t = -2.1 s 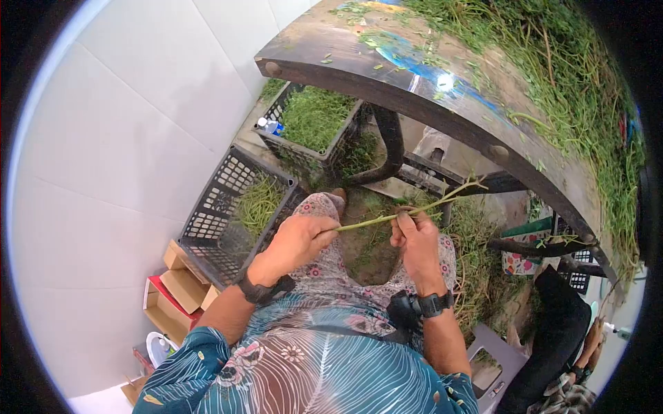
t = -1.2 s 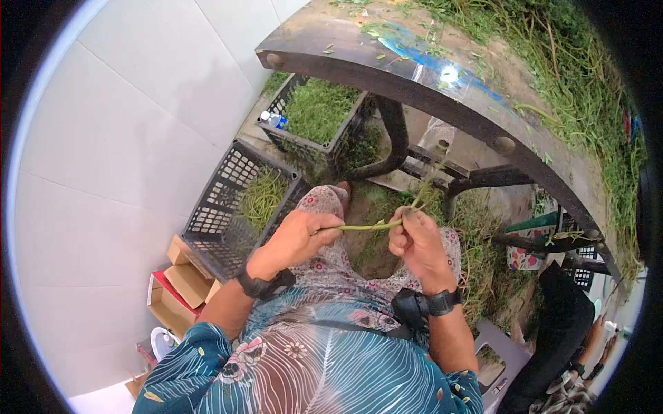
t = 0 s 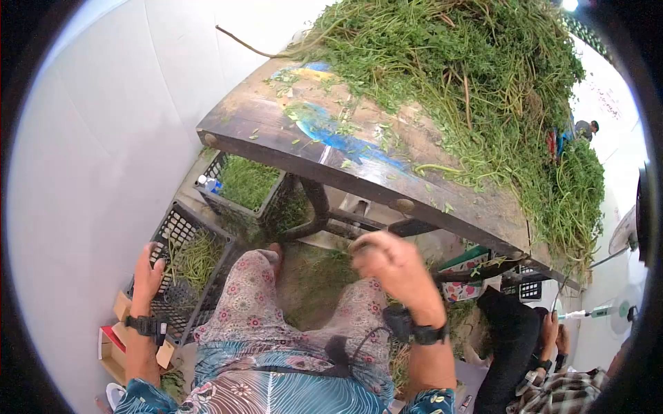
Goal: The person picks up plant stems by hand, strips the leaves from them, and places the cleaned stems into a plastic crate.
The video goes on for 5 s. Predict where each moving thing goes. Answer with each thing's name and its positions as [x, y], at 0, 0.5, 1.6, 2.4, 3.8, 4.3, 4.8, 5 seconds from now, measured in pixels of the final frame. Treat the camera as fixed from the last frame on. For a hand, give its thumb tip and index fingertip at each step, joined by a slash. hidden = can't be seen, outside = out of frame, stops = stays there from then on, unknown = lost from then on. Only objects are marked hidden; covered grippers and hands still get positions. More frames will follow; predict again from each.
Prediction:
thin branching leafy stem: [439, 169] [444, 169] [297, 241] [297, 255] [305, 269] [307, 282] stops
left hand: [164, 263]/[162, 249] [270, 295]/[275, 283] [302, 258]/[311, 260] [302, 286]/[300, 294] [298, 302]/[296, 306] [300, 304]/[295, 310] [300, 306]/[294, 312] [295, 304]/[290, 311]
right hand: [366, 256]/[357, 248] [454, 174]/[449, 159] [307, 297]/[305, 285] [322, 283]/[320, 278] [335, 270]/[330, 260] [356, 265]/[351, 257] [339, 280]/[337, 270] [348, 274]/[345, 267]

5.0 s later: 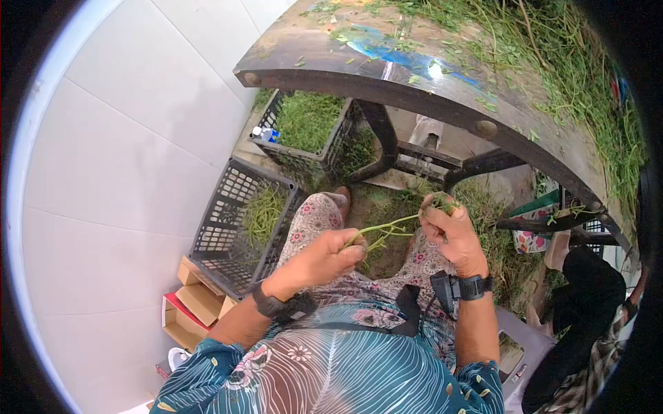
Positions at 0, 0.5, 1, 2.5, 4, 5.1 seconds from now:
thin branching leafy stem: [383, 226] [375, 235] [334, 211] hidden hidden hidden
left hand: [365, 250]/[359, 259] [352, 245]/[349, 255] [328, 219]/[335, 227] [347, 209]/[366, 215] [293, 98]/[315, 107] [387, 39]/[387, 37]
right hand: [425, 213]/[421, 205] [418, 238]/[416, 229] [474, 207]/[471, 200] [379, 204]/[378, 207] [525, 95]/[526, 97] [540, 57]/[542, 57]

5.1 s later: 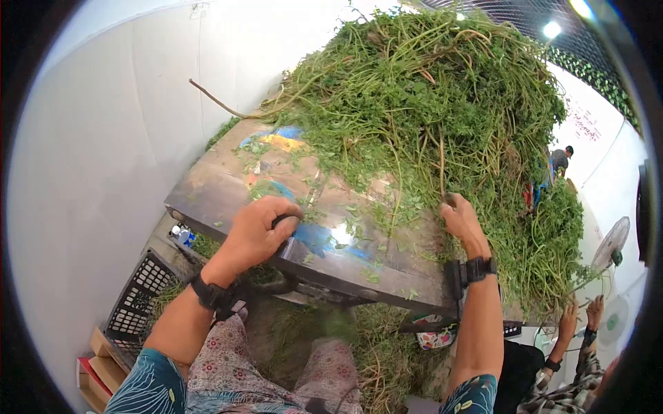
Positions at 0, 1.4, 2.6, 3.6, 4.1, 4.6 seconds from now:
right hand: [441, 206]/[446, 202] [496, 173]/[493, 172] [496, 151]/[496, 158] [497, 158]/[497, 163] [447, 31]/[459, 39] [474, 54]/[463, 69]

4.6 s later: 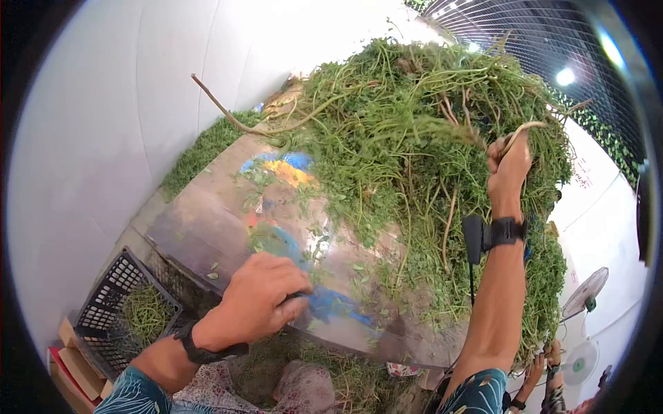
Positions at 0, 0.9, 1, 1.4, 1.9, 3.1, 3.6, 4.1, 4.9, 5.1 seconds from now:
leafy plant with thick brown stalk: [456, 132] [427, 239] [420, 233] [404, 187] [404, 187] hidden hidden hidden hidden hidden
bunch of leafy stems: hidden [449, 92] [449, 92] [449, 92] [451, 93] [427, 214] [423, 232] stops
long green stem with leafy tip: hidden hidden hidden hidden hidden [493, 48] [397, 109] stops
left hand: [303, 302]/[304, 290] [300, 301]/[304, 293] [303, 306]/[307, 296] [303, 300]/[301, 294] [313, 295]/[310, 286] stops
right hand: [524, 130]/[508, 142] [503, 192]/[495, 189] [486, 169]/[481, 168] [456, 101]/[464, 108] [437, 102]/[446, 115] [446, 307]/[447, 310] [485, 284]/[487, 277] [483, 176]/[484, 165] [432, 173]/[428, 171] [437, 150]/[430, 152]

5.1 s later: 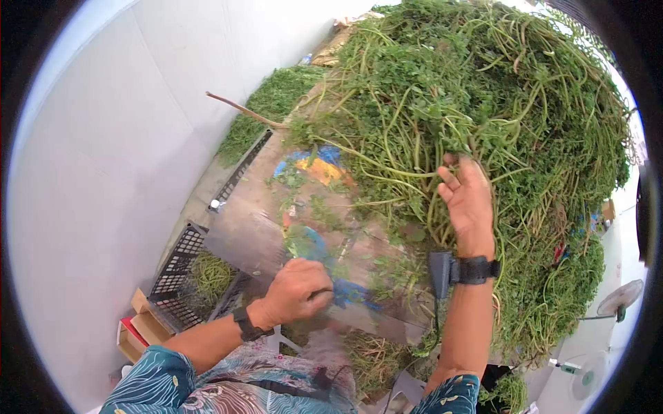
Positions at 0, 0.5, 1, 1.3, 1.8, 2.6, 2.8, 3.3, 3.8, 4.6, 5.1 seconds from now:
long green stem with leafy tip: [373, 164] [382, 192] [384, 218] [299, 261] [277, 249] [248, 343] [249, 344] [242, 373] [253, 356] [262, 357] [263, 354]
left hand: [325, 293]/[326, 289] [326, 293]/[327, 288] [326, 294]/[326, 289] [323, 292]/[329, 283] [306, 304]/[314, 310] [233, 355]/[236, 350] [239, 351]/[239, 347] [229, 374]/[215, 374] [245, 366]/[227, 364] [245, 373]/[230, 369] [246, 375]/[233, 373]
right hand: [466, 159]/[461, 155] [484, 169]/[475, 156] [502, 223]/[496, 207] [380, 311]/[381, 302] [335, 334]/[330, 321] [332, 365]/[333, 360] [334, 363]/[335, 360] [347, 393]/[352, 396] [347, 364]/[355, 356] [349, 354]/[360, 343] [350, 355]/[361, 343]

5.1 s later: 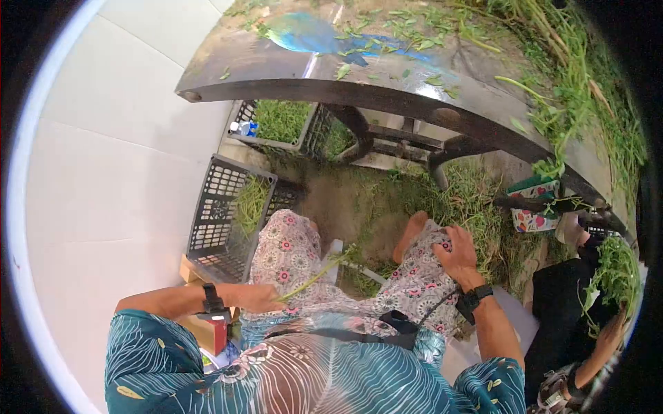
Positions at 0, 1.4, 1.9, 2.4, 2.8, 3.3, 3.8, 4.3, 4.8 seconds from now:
long green stem with leafy tip: [316, 277] [409, 259] [407, 254] [400, 234] [389, 234] [381, 229] [396, 222] [387, 226] [369, 243]
left hand: [286, 309]/[271, 309] [330, 276]/[329, 277] [320, 258]/[318, 270] [334, 258]/[336, 236] [345, 259]/[347, 256] [340, 257]/[344, 255] [330, 251]/[334, 249] [338, 259]/[345, 253] [343, 260]/[346, 242]
right hand: [436, 248]/[447, 229] [457, 241]/[447, 239] [459, 233]/[451, 227] [431, 217]/[422, 214] [367, 250]/[361, 247] [387, 237]/[378, 227] [417, 219]/[411, 211] [397, 229]/[388, 221] [377, 247]/[371, 242]

